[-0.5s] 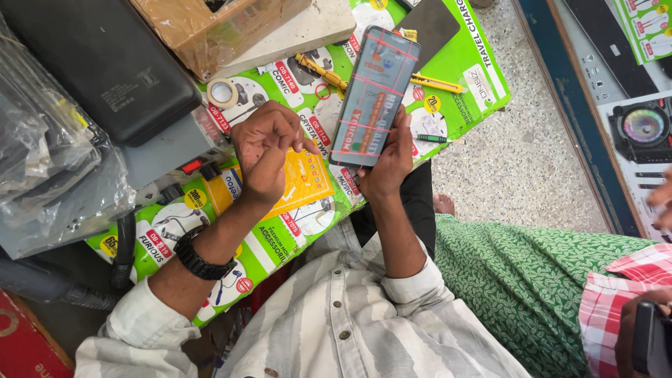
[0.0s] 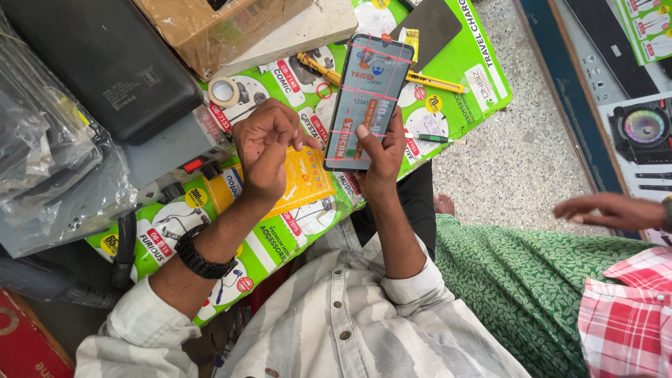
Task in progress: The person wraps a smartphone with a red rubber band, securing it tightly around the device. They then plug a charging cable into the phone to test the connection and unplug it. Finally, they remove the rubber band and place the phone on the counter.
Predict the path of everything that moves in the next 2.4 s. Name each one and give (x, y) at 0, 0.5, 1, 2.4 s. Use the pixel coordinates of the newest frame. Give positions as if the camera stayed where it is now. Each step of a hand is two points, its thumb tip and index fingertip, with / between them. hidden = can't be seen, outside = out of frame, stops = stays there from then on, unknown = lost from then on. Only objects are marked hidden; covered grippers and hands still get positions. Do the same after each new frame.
smartphone wrapped in red rubber bands: (369, 102) (365, 102) (392, 108) hidden
left hand: (285, 136)/(286, 147) (286, 147)/(286, 144) (307, 146)/(309, 148) (306, 123)/(306, 128)
right hand: (361, 132)/(377, 98) (362, 145)/(378, 97) (423, 113)/(375, 88) (626, 219)/(624, 190)

